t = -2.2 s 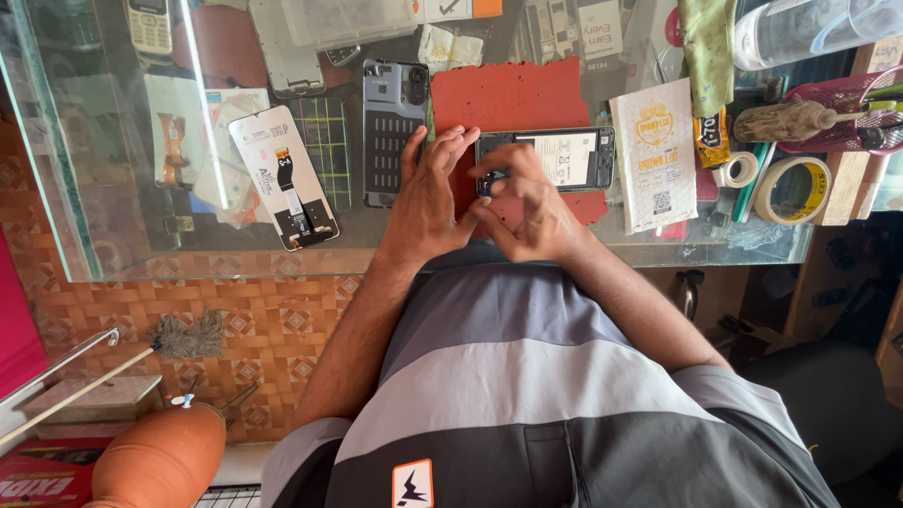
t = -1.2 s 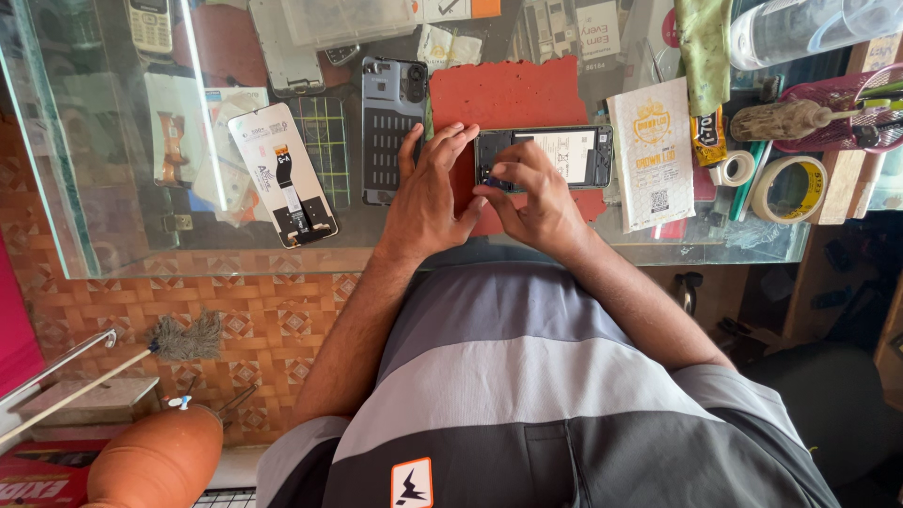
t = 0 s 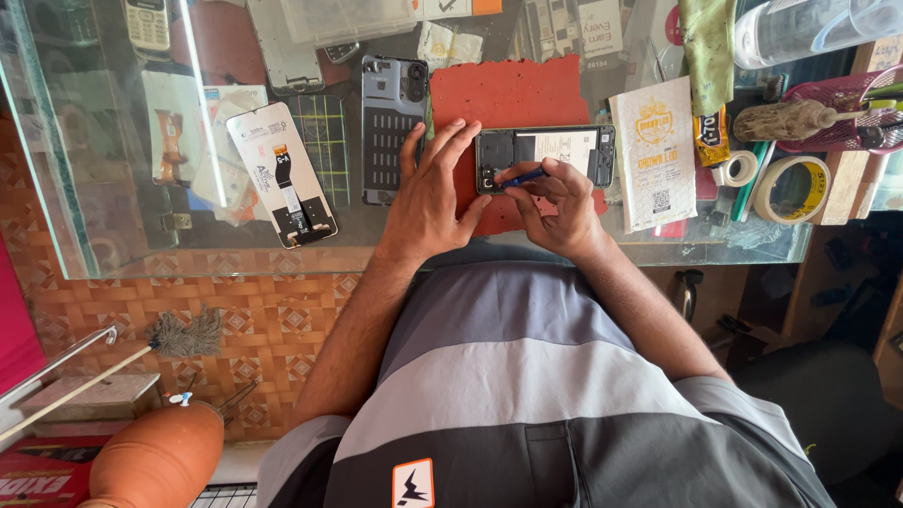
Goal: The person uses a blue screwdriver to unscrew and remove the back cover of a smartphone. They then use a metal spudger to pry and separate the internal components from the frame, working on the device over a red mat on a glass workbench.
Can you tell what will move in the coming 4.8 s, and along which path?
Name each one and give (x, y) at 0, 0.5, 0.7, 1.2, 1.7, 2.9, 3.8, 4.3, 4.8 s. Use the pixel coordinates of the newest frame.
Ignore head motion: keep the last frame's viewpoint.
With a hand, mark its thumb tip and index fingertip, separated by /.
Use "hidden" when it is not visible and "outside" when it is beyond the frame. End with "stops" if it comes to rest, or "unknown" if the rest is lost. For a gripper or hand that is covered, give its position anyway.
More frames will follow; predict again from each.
blue screwdriver: (521, 178) (495, 197) (494, 201) (505, 177) (502, 178) (517, 177) (541, 171) (629, 152) (630, 158)
left hand: (487, 197)/(467, 133) (489, 194)/(469, 133) (490, 195)/(470, 132) (490, 193)/(470, 133) (489, 190)/(468, 129) (487, 193)/(468, 130) (489, 191)/(473, 133) (498, 205)/(504, 157) (497, 183)/(484, 160)
right hand: (514, 191)/(546, 159) (498, 202)/(509, 210) (508, 204)/(502, 212) (487, 182)/(507, 153) (496, 206)/(505, 185) (520, 183)/(535, 158) (530, 185)/(566, 152) (620, 159)/(644, 110) (599, 167)/(611, 139)

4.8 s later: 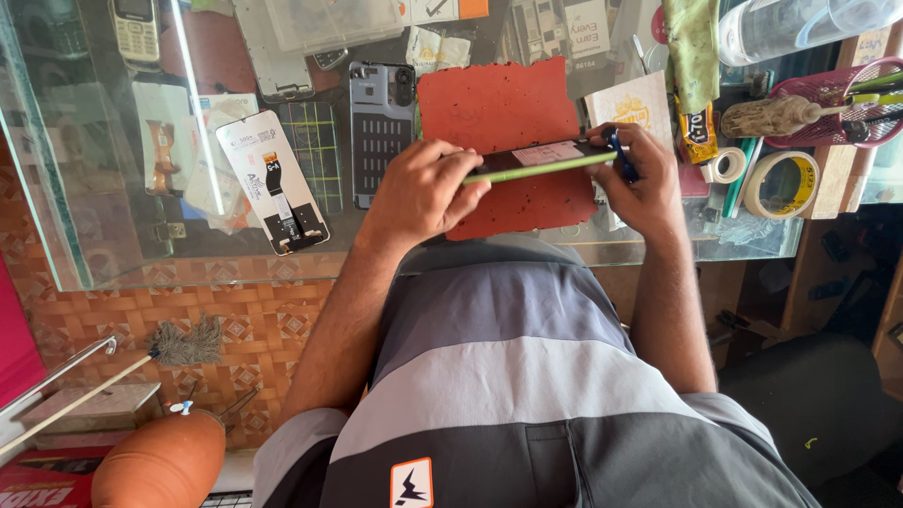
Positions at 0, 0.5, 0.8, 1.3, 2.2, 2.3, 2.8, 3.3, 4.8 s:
opened smartphone with green frame: (536, 162) (523, 150) (520, 152) (520, 153) (521, 164) (521, 188) (529, 198) stops
blue screwdriver: (621, 157) (599, 145) (597, 144) (598, 145) (613, 175) (610, 199) (597, 213) (569, 182) (474, 158)
left hand: (489, 184)/(476, 161) (483, 143)/(446, 85) (524, 185)/(474, 97) (509, 194)/(457, 120) (421, 160)/(424, 121) (418, 155)/(419, 137) (462, 169)/(461, 157) (455, 178)/(449, 174) (442, 132)/(448, 124)
right hand: (590, 166)/(602, 138) (581, 147)/(587, 150) (584, 142)/(589, 150) (582, 145)/(588, 149) (589, 178)/(605, 161) (597, 193)/(606, 183) (604, 212)/(595, 203) (557, 182)/(560, 169) (481, 172)/(489, 155)

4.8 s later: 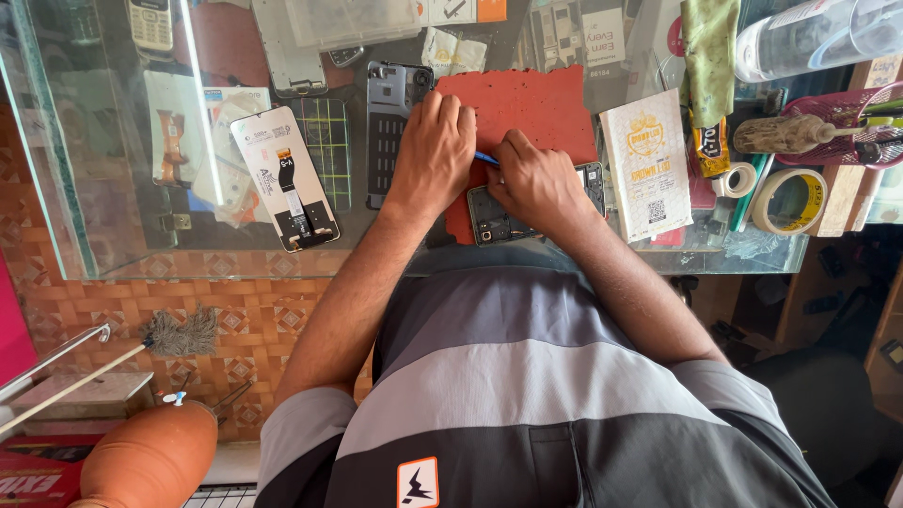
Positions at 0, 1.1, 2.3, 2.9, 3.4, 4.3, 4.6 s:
opened smartphone with green frame: (536, 205) (536, 205) (536, 205) (536, 205) (542, 200) (508, 154) (505, 106)
blue screwdriver: (485, 158) (430, 128) (465, 113) (415, 126) (686, 110) (615, 169) (641, 171)
left hand: (454, 131)/(460, 124) (389, 156)/(384, 152) (414, 125)/(403, 136) (371, 165)/(377, 140) (531, 247)/(537, 180) (507, 196)/(513, 137) (497, 150)/(489, 108)
right hand: (491, 172)/(500, 156) (436, 143)/(428, 127) (470, 120)/(482, 112) (425, 138)/(421, 121) (671, 109)/(695, 98) (599, 176)/(653, 169) (621, 175)/(686, 172)

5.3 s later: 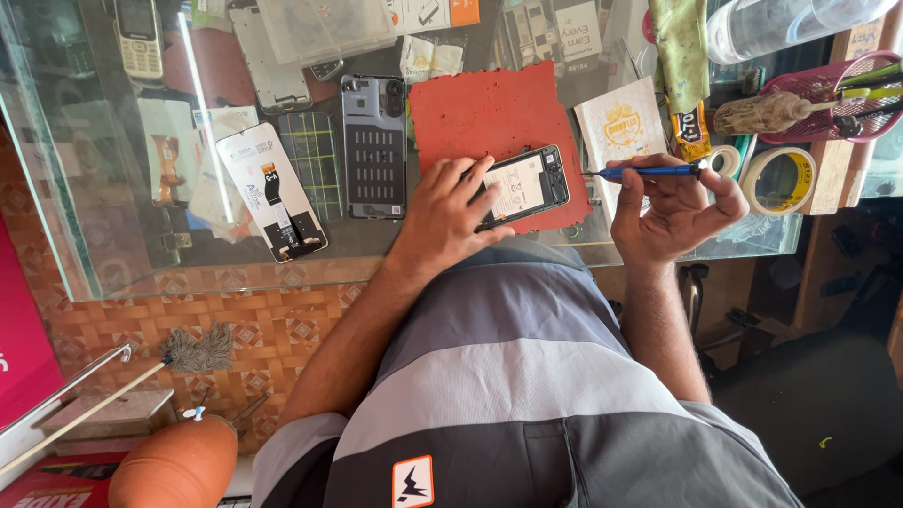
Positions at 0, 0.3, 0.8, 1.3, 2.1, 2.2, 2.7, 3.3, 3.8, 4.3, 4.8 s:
opened smartphone with green frame: (505, 190) (500, 197) (500, 197) (501, 194) (471, 160) stops
blue screwdriver: (648, 171) (649, 166) (642, 171) (622, 171) (593, 169) (589, 169) (577, 171) (568, 175) (548, 179) (573, 166) (559, 176)
left hand: (510, 228)/(496, 185) (460, 161)/(455, 155) (400, 154)/(392, 150) (509, 244)/(500, 173) (506, 199)/(499, 153) (506, 194)/(500, 154) (510, 192)/(501, 157) (481, 213)/(425, 121) (451, 213)/(405, 117) (452, 211)/(410, 119) (450, 210)/(418, 125)
right hand: (632, 170)/(702, 171) (630, 167)/(701, 166) (625, 173)/(695, 171) (605, 175)/(672, 167) (581, 176)/(631, 168) (575, 178)/(625, 168) (566, 179)/(608, 169) (548, 177)/(591, 171) (545, 183)/(573, 172) (554, 171)/(593, 155) (558, 186)/(585, 174)

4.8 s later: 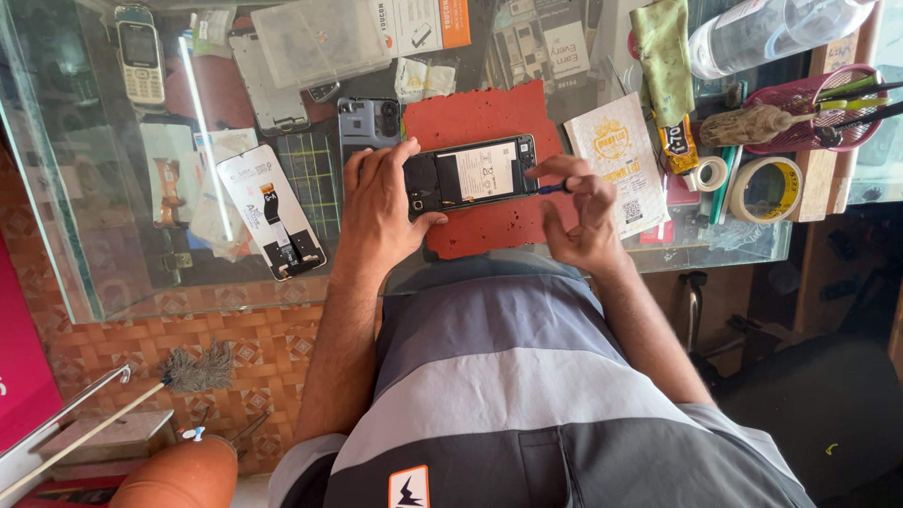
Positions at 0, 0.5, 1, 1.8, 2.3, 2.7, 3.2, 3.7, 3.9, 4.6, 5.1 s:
blue screwdriver: (550, 188) (554, 183) (570, 179) (599, 174) (565, 180) (542, 196) (532, 192) (550, 181) (541, 188) (467, 252) (584, 174)
left hand: (446, 223)/(412, 142) (464, 219)/(427, 144) (513, 205)/(515, 193) (535, 179)/(527, 178) (396, 161)/(387, 154) (359, 173)/(351, 162) (415, 184)/(401, 169) (494, 212)/(486, 169) (492, 209)/(490, 170) (493, 207)/(494, 168) (508, 205)/(508, 171)
right hand: (550, 197)/(574, 185) (546, 189)/(573, 165) (562, 186)/(594, 159) (583, 184)/(638, 154) (551, 193)/(591, 175) (536, 201)/(560, 197) (531, 202)/(542, 192) (536, 187)/(568, 169) (528, 199)/(561, 178) (503, 247)/(482, 234) (565, 189)/(596, 165)

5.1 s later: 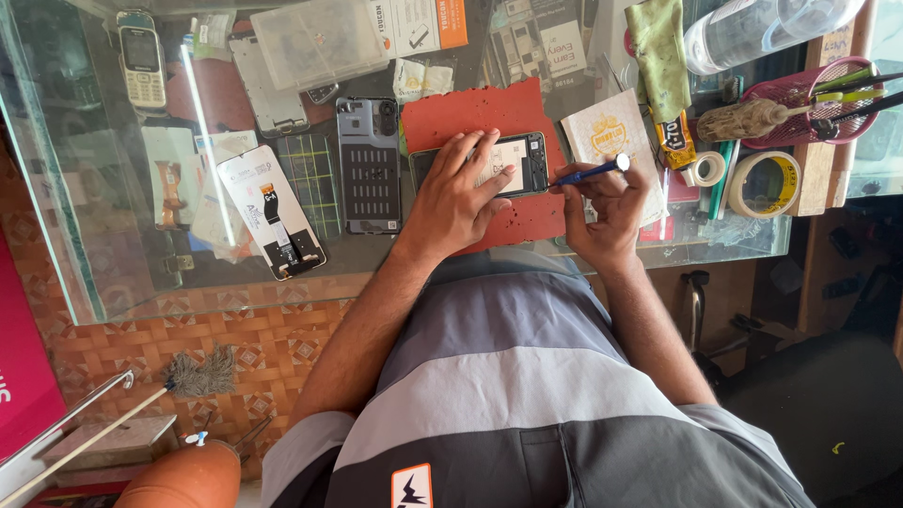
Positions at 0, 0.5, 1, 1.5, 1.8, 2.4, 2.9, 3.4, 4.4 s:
blue screwdriver: (587, 172) (577, 181) (555, 187) (565, 175) (569, 175) (617, 166) (612, 168) (594, 157) (567, 151)
left hand: (511, 204)/(510, 170) (512, 202)/(512, 171) (515, 203)/(512, 170) (514, 200)/(512, 170) (517, 202)/(512, 170) (533, 187)/(529, 184) (533, 176)/(527, 179) (472, 158)/(468, 151) (369, 174)/(374, 150)
right hand: (568, 188)/(599, 162) (561, 194)/(605, 170) (553, 196)/(580, 180) (551, 184)/(580, 158) (555, 183)/(592, 154) (603, 176)/(658, 150) (597, 178)/(653, 149) (576, 169)/(630, 145) (546, 156)/(583, 132)

